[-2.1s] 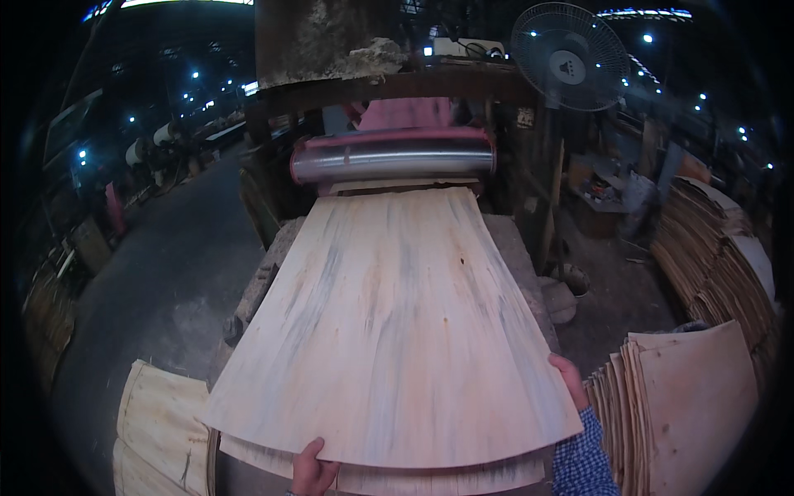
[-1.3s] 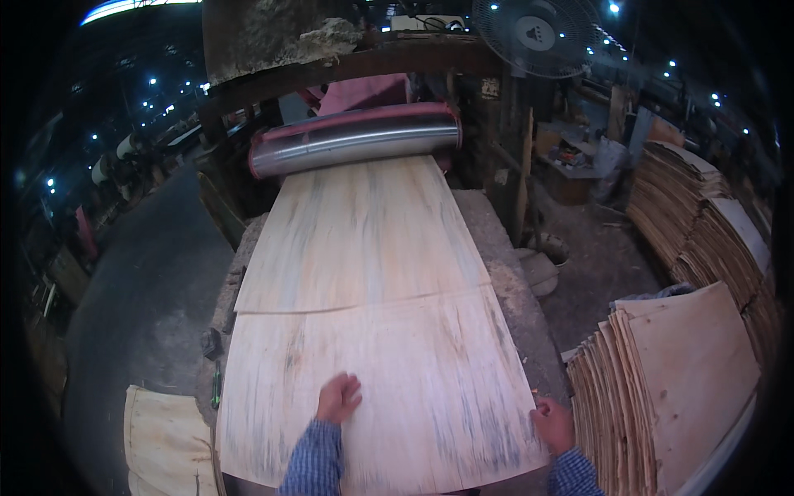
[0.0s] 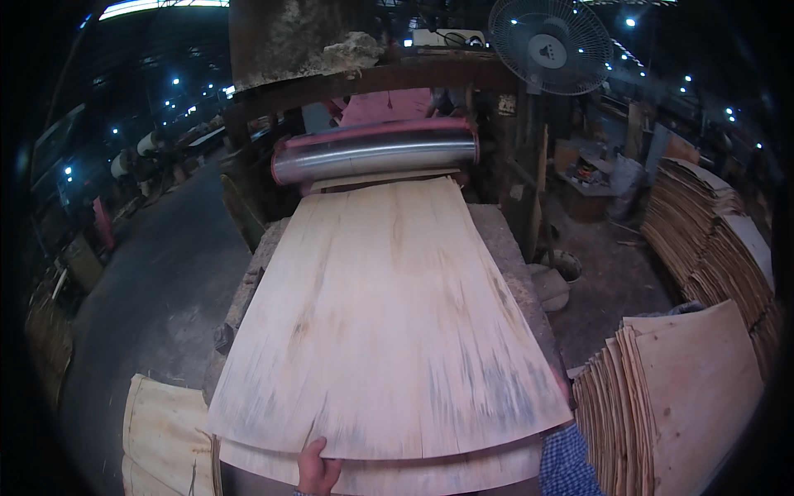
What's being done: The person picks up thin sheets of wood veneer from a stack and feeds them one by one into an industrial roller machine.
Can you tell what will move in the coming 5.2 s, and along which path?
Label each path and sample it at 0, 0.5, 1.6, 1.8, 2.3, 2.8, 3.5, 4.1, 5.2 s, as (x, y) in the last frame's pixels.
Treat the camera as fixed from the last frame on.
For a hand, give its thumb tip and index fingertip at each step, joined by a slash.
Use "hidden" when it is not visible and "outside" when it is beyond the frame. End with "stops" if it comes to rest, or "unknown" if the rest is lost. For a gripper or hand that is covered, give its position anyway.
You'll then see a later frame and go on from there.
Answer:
veneer sheet with dark-speckled end: (382, 298) (374, 255) (387, 197) (387, 197) hidden hidden hidden hidden hidden
veneer sheet with knots and orange streaks: (397, 476) (397, 476) (383, 338) (385, 334) (373, 292) (369, 250) (382, 203) (382, 203) hidden
pale veneer sheet with four knots along one end: hidden hidden hidden hidden (388, 467) (388, 467) (390, 345) (390, 325) (383, 303)
left hand: (320, 436)/(331, 425) (341, 348)/(349, 348) (308, 466)/(319, 458) (310, 474)/(323, 468) (307, 411)/(318, 401) (334, 338)/(344, 340) (318, 479)/(339, 476) (328, 484)/(339, 477) (323, 463)/(331, 479)
right hand: (538, 378)/(525, 371) (518, 435)/(525, 425) (524, 399)/(512, 396) (528, 399)/(515, 395) (531, 387)/(520, 383) (521, 438)/(529, 424) (534, 385)/(519, 381) (542, 389)/(529, 384) (507, 424)/(506, 429)

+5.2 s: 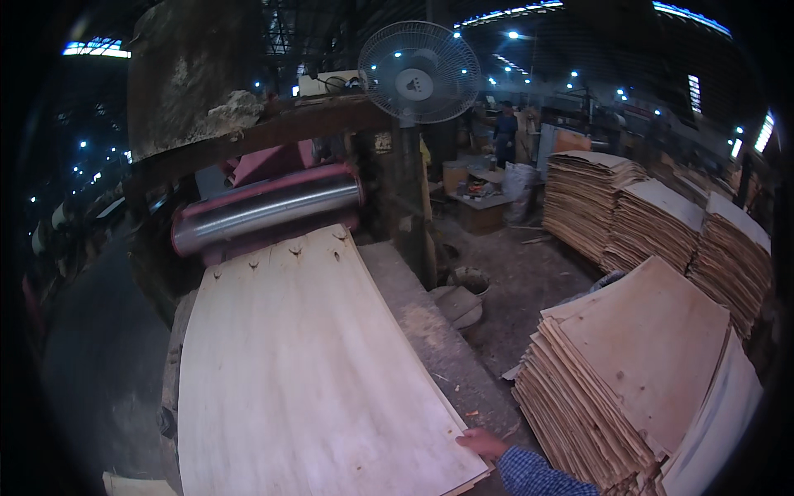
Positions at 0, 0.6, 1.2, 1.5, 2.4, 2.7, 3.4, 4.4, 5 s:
left hand: outside outside outside outside outside outside outside (265, 492)/(270, 492) (265, 489)/(269, 489)
right hand: (456, 440)/(458, 445) (439, 438)/(448, 418) (422, 437)/(433, 416) (422, 436)/(434, 415) stops

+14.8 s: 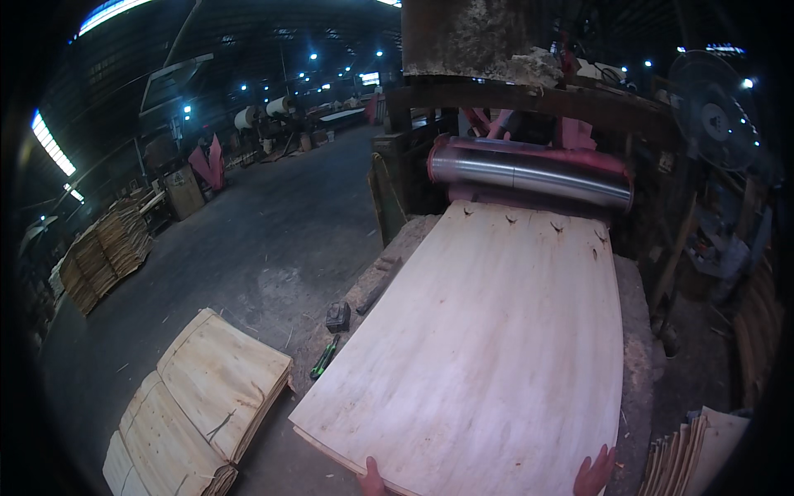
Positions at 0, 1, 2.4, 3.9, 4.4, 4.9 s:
pale veneer sheet with four knots along one end: (495, 330) (495, 330) (495, 330) (495, 330) (495, 330) (512, 340)

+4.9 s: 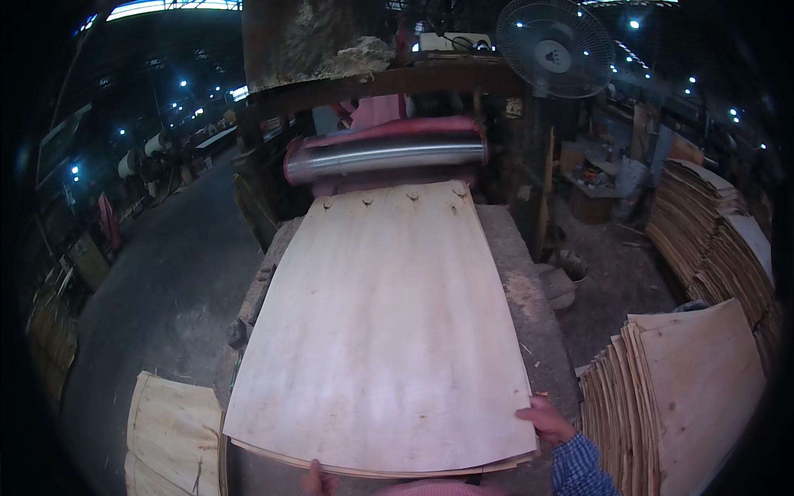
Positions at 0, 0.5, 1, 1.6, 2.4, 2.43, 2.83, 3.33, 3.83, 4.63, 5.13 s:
pale veneer sheet with four knots along one end: (387, 310) (386, 306) (391, 305) (377, 249) (395, 196) (395, 196) (395, 196) hidden hidden hidden hidden
tan veneer sheet with small dark knots: hidden hidden hidden (393, 301) (393, 301) (393, 301) (393, 301) (393, 301) (398, 294) (382, 275) (389, 257)
left hand: (316, 460)/(335, 470) (325, 440)/(339, 433) (323, 451)/(337, 444) (350, 346)/(354, 345) (357, 421)/(364, 422) (357, 426)/(363, 428) (355, 434)/(361, 437) (351, 435)/(356, 443) (320, 458)/(350, 454) (325, 419)/(337, 413) (341, 327)/(348, 325)
right hand: (516, 411)/(509, 402) (515, 416)/(508, 411) (531, 420)/(521, 412) (509, 415)/(518, 402) (520, 421)/(535, 408) (521, 419)/(536, 406) (517, 415)/(521, 409) (516, 418)/(520, 413) (531, 387)/(515, 372) (544, 361)/(534, 346) (508, 434)/(517, 419)

